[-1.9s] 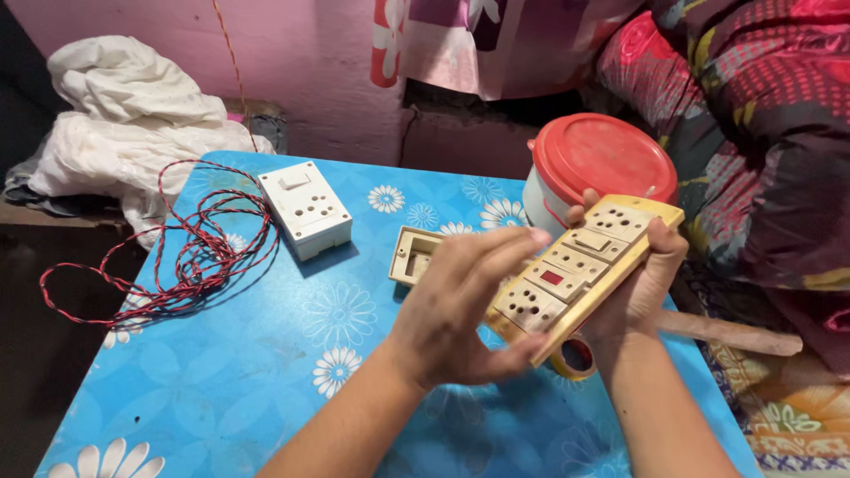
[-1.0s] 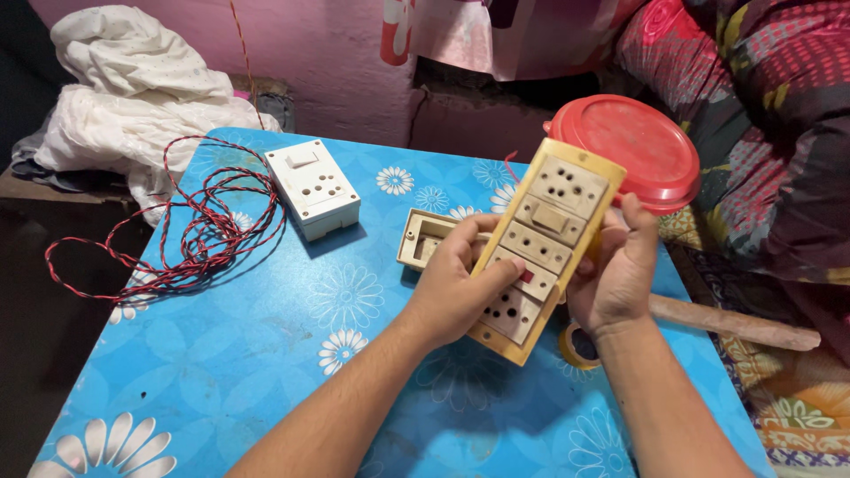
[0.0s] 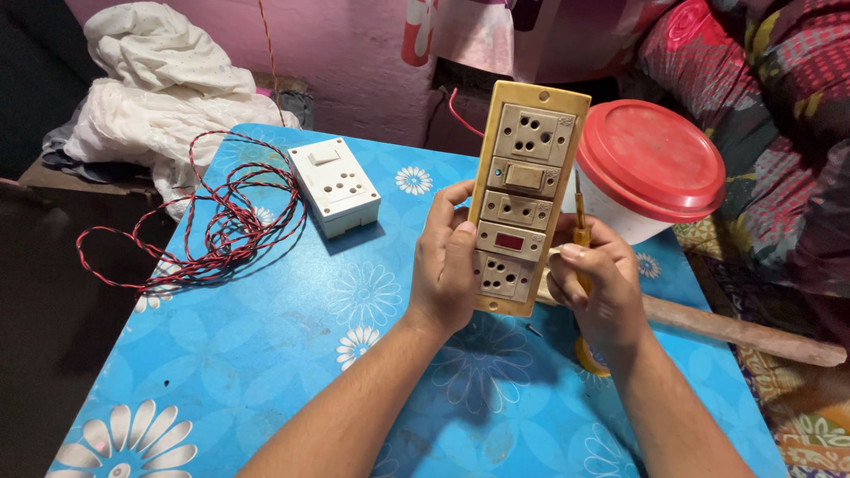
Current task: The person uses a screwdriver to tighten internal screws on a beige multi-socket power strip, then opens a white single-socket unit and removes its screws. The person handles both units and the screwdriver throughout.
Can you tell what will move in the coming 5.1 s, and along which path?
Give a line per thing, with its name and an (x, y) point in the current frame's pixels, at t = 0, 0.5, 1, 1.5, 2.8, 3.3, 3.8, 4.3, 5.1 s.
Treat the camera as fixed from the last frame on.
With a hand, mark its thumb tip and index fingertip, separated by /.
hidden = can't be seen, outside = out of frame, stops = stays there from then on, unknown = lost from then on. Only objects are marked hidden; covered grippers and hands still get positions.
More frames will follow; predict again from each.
beige multi-socket faceplate: (522, 199) (527, 196) (528, 196) (509, 203) (497, 198) (494, 220) (494, 221) (448, 169) (427, 142)
yellow-handled screwdriver: (580, 236) (579, 235) (579, 236) (576, 237) (592, 236) (572, 256) (567, 258) (643, 231) (591, 245)
left hand: (468, 225)/(485, 186) (471, 232)/(484, 185) (472, 231)/(485, 185) (467, 230)/(482, 189) (465, 222)/(499, 225) (491, 233)/(516, 256) (491, 241)/(513, 266) (438, 182)/(495, 201) (396, 164)/(416, 156)
right hand: (571, 247)/(548, 229) (565, 257)/(549, 227) (549, 256)/(542, 223) (536, 250)/(533, 228) (572, 252)/(554, 219) (543, 271)/(534, 229) (539, 273)/(528, 237) (645, 230)/(611, 206) (595, 227)/(571, 221)

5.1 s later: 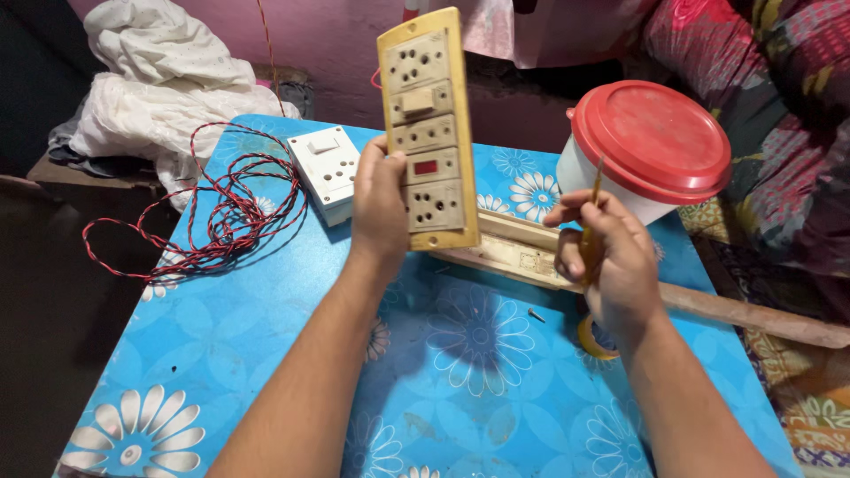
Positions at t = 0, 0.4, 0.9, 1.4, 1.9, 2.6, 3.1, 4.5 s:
beige multi-socket faceplate: (425, 130) (506, 174) (516, 183) (508, 182) (529, 181) (616, 138) (584, 152) (383, 81)
beige plastic back box: (511, 248) (511, 248) (511, 248) (511, 248) (511, 248) (511, 248) (511, 248) (521, 232)
yellow-handled screwdriver: (591, 228) (569, 228) (568, 231) (565, 230) (572, 220) (638, 204) (612, 213) (620, 224)
left hand: (395, 153)/(415, 145) (468, 190)/(475, 170) (466, 195)/(484, 172) (456, 191)/(479, 173) (466, 199)/(493, 168) (393, 164)/(418, 114) (545, 271)/(498, 151) (446, 166)/(378, 114)
right hand: (594, 210)/(571, 205) (540, 230)/(531, 203) (528, 234)/(535, 216) (535, 235)/(528, 215) (551, 227)/(541, 217) (615, 195)/(614, 189) (579, 206)/(579, 202) (585, 227)/(598, 210)

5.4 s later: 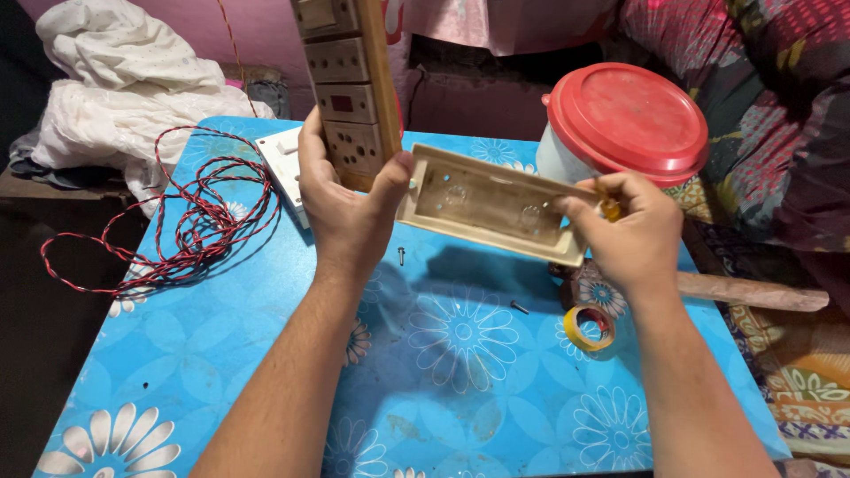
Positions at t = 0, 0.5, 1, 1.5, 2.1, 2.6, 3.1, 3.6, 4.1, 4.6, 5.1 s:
beige multi-socket faceplate: (345, 66) (460, 111) (492, 142) (521, 162) (527, 165) (526, 162) (527, 160) (522, 162) (522, 162) (523, 165) (530, 172)
beige plastic back box: (494, 206) (485, 252) (495, 264) stops
yellow-handled screwdriver: (608, 207) (556, 226) (575, 218) (566, 220) (559, 224) (570, 220) (568, 220) (566, 221) (567, 221) (565, 221) (586, 205)
left hand: (413, 157)/(346, 102) (461, 212)/(413, 133) (467, 230)/(428, 139) (474, 250)/(454, 148) (476, 252)/(456, 146) (483, 248)/(439, 131) (483, 246)/(451, 137) (480, 248)/(460, 155) (480, 249)/(459, 154) (478, 247)/(459, 155) (481, 249)/(471, 156)
right hand: (564, 200)/(580, 190) (524, 239)/(542, 228) (533, 210)/(533, 200) (523, 207)/(522, 200) (515, 216)/(525, 188) (530, 213)/(530, 204) (529, 212)/(530, 211) (528, 213)/(526, 207) (527, 213)/(528, 204) (523, 216)/(525, 198) (563, 191)/(556, 188)

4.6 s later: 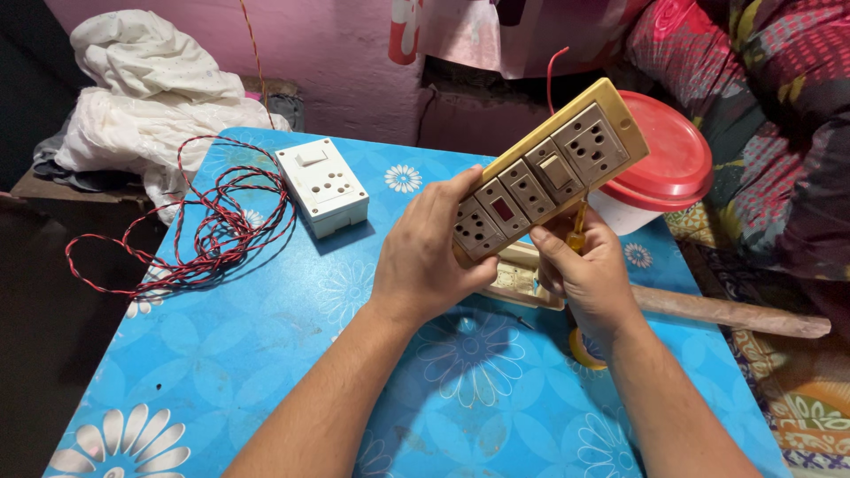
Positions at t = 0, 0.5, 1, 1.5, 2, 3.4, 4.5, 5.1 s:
beige multi-socket faceplate: (538, 182) (545, 189) (562, 207) (567, 209) (569, 210) (561, 209) (572, 209) (548, 196)
yellow-handled screwdriver: (576, 238) (598, 223) (624, 216) (626, 214) (631, 211) (594, 251) (596, 265) (602, 251)
left hand: (490, 259)/(478, 170) (494, 262)/(489, 172) (500, 278)/(505, 186) (500, 277)/(517, 187) (504, 279)/(511, 187) (499, 275)/(506, 187) (497, 252)/(527, 192) (494, 272)/(498, 176)
right hand: (536, 231)/(537, 213) (576, 209)/(568, 205) (594, 198)/(583, 219) (595, 196)/(585, 212) (599, 198)/(586, 214) (606, 201)/(582, 209) (615, 190)/(582, 210) (616, 197)/(576, 199)

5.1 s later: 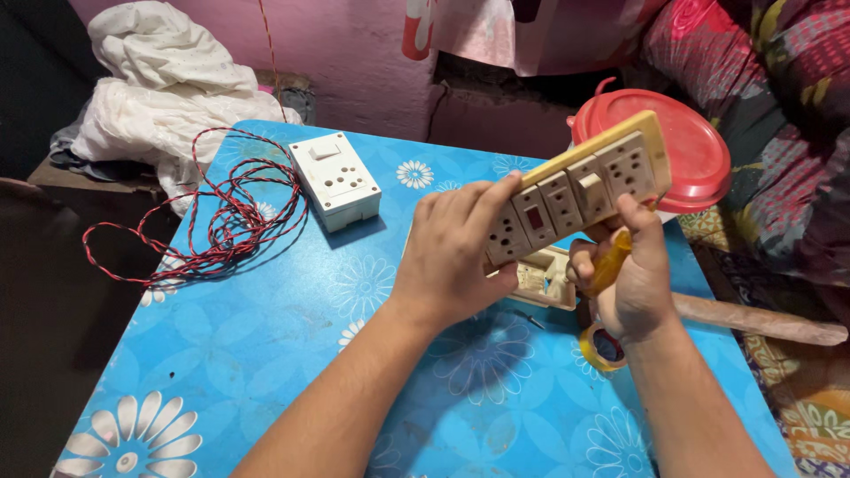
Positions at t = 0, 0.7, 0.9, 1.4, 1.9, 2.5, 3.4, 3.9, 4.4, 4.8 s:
beige multi-socket faceplate: (568, 194) (544, 259) (543, 264) (554, 311) stops
white single-socket unit: (336, 179) (340, 168) (356, 167) (550, 226) (544, 225) (548, 231) (540, 234) (538, 217) (538, 209) (535, 211)
yellow-handled screwdriver: (616, 252) (604, 229) (596, 242) (618, 239) (623, 231) (627, 236) (625, 249) (626, 241) (636, 243) (620, 241)
left hand: (507, 271)/(514, 175) (386, 193)/(303, 148) (395, 194)/(318, 137) (531, 281)/(530, 175) (538, 261)/(518, 184) (550, 276)/(527, 185) (506, 268)/(522, 185) (513, 258)/(527, 159) (506, 242)/(486, 149) (522, 257)/(487, 156)
right hand: (633, 198)/(591, 200) (566, 228)/(551, 240) (561, 233)/(553, 246) (576, 238)/(560, 226) (569, 257)/(564, 219) (566, 275)/(555, 196) (537, 277)/(586, 187) (570, 239)/(569, 197) (561, 258)/(571, 193) (584, 231)/(566, 222)

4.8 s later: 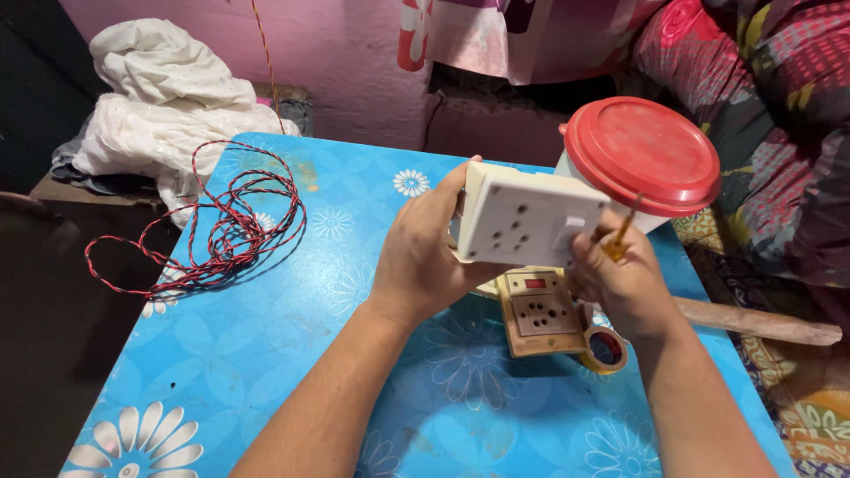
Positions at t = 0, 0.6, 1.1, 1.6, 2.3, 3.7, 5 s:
white single-socket unit: (529, 218) (465, 210) (469, 227) (469, 227) (425, 207) (443, 213) (447, 219)
yellow-handled screwdriver: (615, 246) (594, 256) (569, 233) (589, 221) (583, 178) (559, 192) (562, 196)
left hand: (518, 263)/(481, 164) (473, 197)/(468, 168) (433, 187)/(476, 190) (424, 177)/(483, 188) (368, 157)/(446, 173) (388, 166)/(447, 174) (395, 171)/(454, 186)
right hand: (579, 236)/(561, 227) (603, 222)/(582, 224) (550, 236)/(565, 218) (604, 224)/(603, 215) (585, 187)/(600, 165) (561, 198)/(605, 190) (545, 190)/(587, 198)

